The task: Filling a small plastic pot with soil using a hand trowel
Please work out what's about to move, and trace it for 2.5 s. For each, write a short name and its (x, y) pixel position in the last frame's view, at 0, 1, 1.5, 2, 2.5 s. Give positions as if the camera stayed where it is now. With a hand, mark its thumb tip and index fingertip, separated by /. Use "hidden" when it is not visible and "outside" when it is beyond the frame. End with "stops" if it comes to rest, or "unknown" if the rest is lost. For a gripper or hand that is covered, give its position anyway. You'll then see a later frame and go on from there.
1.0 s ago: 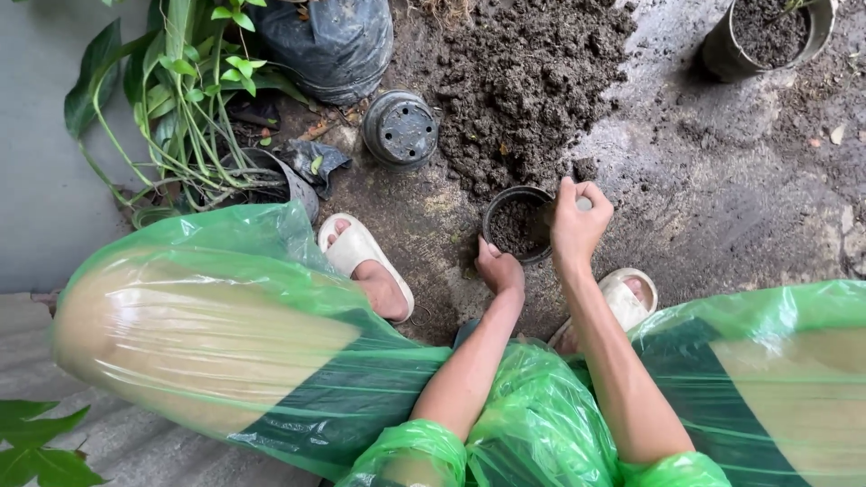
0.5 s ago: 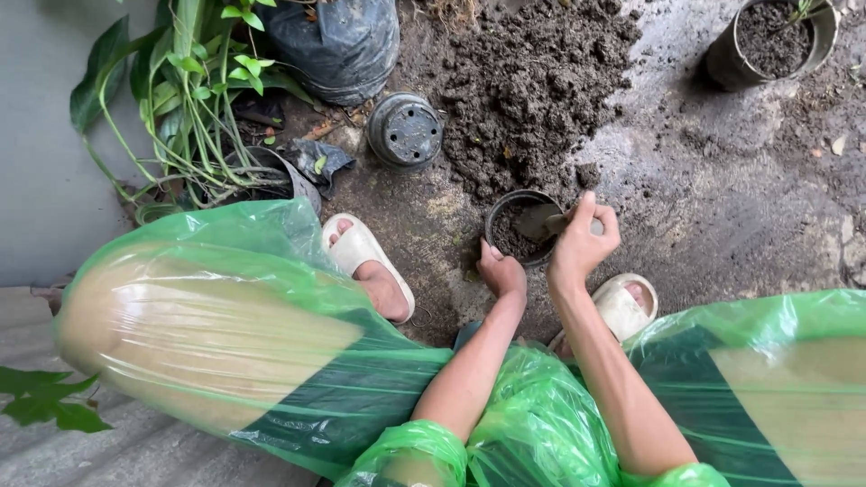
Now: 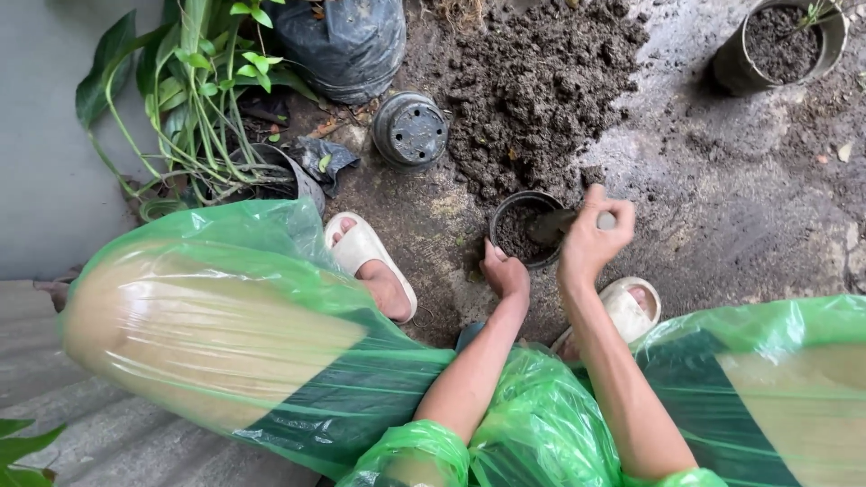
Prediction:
small metal hand trowel: (566, 223) (514, 232) (515, 228) (521, 216) (540, 214)
left hand: (495, 250)/(488, 238) (493, 241)/(487, 227) (450, 255)/(446, 241) (492, 236)/(487, 222) (492, 250)/(495, 229)
right hand: (601, 185)/(597, 209) (464, 242)/(477, 256) (459, 250)/(468, 259) (473, 230)/(486, 244) (523, 196)/(532, 218)

